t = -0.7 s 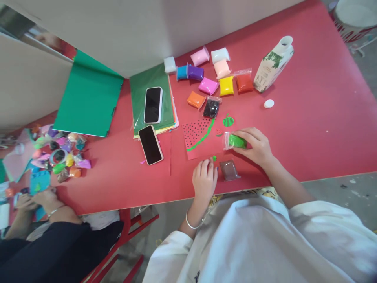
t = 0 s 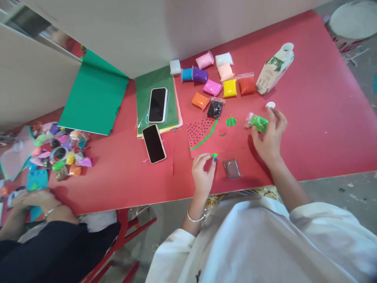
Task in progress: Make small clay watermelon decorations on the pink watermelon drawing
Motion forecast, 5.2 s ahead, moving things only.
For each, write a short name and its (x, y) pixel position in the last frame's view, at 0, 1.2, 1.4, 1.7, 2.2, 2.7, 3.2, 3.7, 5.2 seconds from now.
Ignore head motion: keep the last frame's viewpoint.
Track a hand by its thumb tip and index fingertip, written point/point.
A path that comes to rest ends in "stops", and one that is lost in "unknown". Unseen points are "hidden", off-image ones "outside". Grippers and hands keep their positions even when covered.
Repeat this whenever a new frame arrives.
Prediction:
small piece of green clay: (214, 156) hidden hidden hidden hidden (234, 171) hidden hidden (227, 165)
left hand: (213, 160)/(213, 157) (248, 200)/(234, 159) (264, 215)/(244, 166) (268, 218)/(246, 164) (257, 204)/(241, 164) (232, 171)/(234, 163) (220, 164)/(224, 156) (221, 163)/(222, 157) (223, 167)/(224, 164)
right hand: (252, 130)/(263, 110) (237, 139)/(218, 127) (256, 138)/(232, 121) (262, 137)/(237, 118) (260, 137)/(232, 121) (254, 136)/(225, 127) (223, 162)/(220, 164) (221, 165)/(218, 164) (228, 167)/(226, 167)

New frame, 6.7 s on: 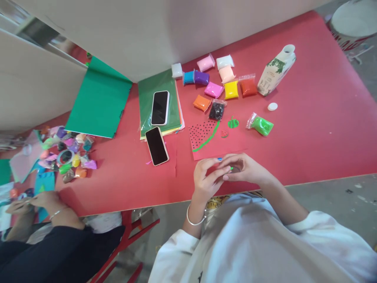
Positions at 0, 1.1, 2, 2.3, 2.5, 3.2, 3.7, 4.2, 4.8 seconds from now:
small piece of green clay: (232, 168) (231, 167) (227, 164) (218, 165) (217, 167) hidden hidden hidden hidden
bag of brown clay: (237, 168) (237, 168) (237, 168) (233, 168) (240, 171) (264, 161) (268, 157) (273, 153) (273, 153)
left hand: (226, 173)/(228, 168) (224, 170)/(227, 165) (221, 167)/(224, 163) (214, 168)/(215, 165) (212, 171)/(212, 161) (238, 160)/(232, 143) (249, 180)/(243, 158) (255, 188)/(249, 162) (240, 180)/(238, 153)
right hand: (225, 180)/(220, 171) (235, 169)/(234, 168) (230, 165)/(229, 163) (229, 172)/(227, 158) (236, 176)/(232, 166) (261, 161)/(258, 150) (245, 153)/(239, 141) (243, 140)/(233, 129) (248, 147)/(240, 140)

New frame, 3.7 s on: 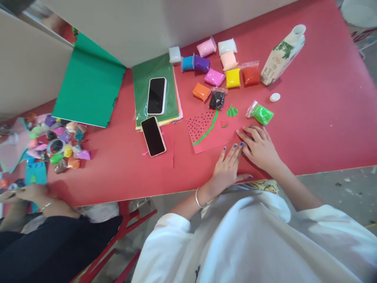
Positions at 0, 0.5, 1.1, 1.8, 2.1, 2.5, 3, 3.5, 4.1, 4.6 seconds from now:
left hand: (246, 172)/(241, 149) (252, 179)/(247, 154) (238, 171)/(236, 144) (228, 152)/(226, 136) (230, 151)/(225, 131) (232, 162)/(220, 140) (223, 163)/(224, 162) (223, 163)/(223, 162) (224, 163)/(225, 161) (217, 175)/(216, 163)
right hand: (244, 145)/(238, 132) (243, 131)/(233, 119) (248, 138)/(240, 130) (261, 144)/(256, 136) (247, 155)/(240, 148) (239, 171)/(235, 154) (235, 176)/(230, 157) (234, 176)/(227, 158) (237, 173)/(228, 158) (239, 172)/(231, 156)

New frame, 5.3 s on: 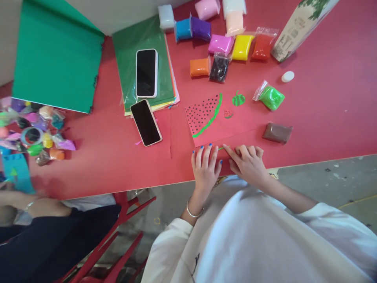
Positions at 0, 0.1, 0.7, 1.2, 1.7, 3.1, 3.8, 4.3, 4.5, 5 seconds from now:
small piece of green clay: (220, 149) (221, 149) (231, 153) (229, 147) (228, 141) (219, 147) (225, 152) (228, 153) hidden hidden
left hand: (219, 163)/(217, 149) (219, 163)/(218, 151) (229, 173)/(229, 155) (239, 183)/(234, 159) (227, 157)/(225, 137) (218, 165)/(213, 150) (226, 169)/(221, 153) (232, 172)/(223, 153) (228, 169)/(221, 151) (227, 170)/(226, 153)
right hand: (233, 160)/(226, 146) (233, 161)/(226, 148) (244, 159)/(238, 148) (246, 159)/(241, 149) (248, 158)/(242, 147) (228, 160)/(220, 146) (237, 162)/(231, 150) (239, 163)/(233, 149) (233, 165)/(227, 150) (232, 166)/(225, 151)

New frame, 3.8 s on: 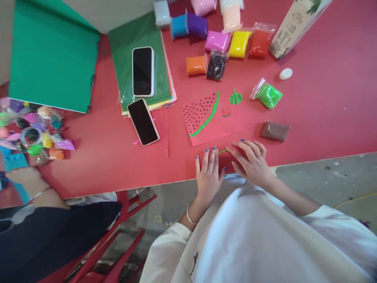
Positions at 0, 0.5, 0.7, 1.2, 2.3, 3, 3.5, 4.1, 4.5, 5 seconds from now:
left hand: (224, 168)/(218, 152) (230, 171)/(221, 151) (225, 168)/(219, 150) (224, 168)/(223, 152) (233, 167)/(232, 148) (241, 142)/(249, 126) (238, 136)/(244, 118) (244, 142)/(247, 123) (243, 141)/(247, 123) (245, 145)/(246, 123)

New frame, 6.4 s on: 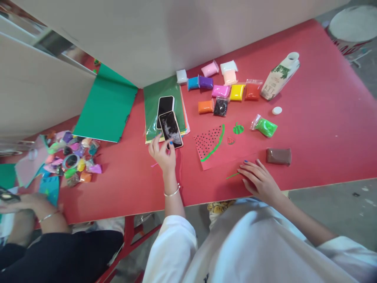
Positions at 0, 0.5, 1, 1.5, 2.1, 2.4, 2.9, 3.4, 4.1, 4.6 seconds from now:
small piece of green clay: (232, 175) (230, 177) hidden hidden hidden hidden (206, 170) (215, 169) (230, 169) (230, 169)
left hand: (170, 142)/(172, 140) (173, 151)/(172, 144) (172, 151)/(165, 143) (173, 151)/(170, 143) (173, 151)/(169, 143) (172, 151)/(169, 144) (171, 151)/(169, 144) (171, 151)/(168, 144) (216, 173)/(218, 168) (226, 172)/(226, 171)
right hand: (246, 180)/(238, 171) (241, 185)/(231, 172) (210, 176)/(203, 161) (209, 180)/(203, 164) (210, 178)/(204, 161) (206, 163)/(202, 144) (212, 176)/(205, 161) (209, 173)/(203, 157) (246, 161)/(241, 152) (237, 167)/(234, 167)

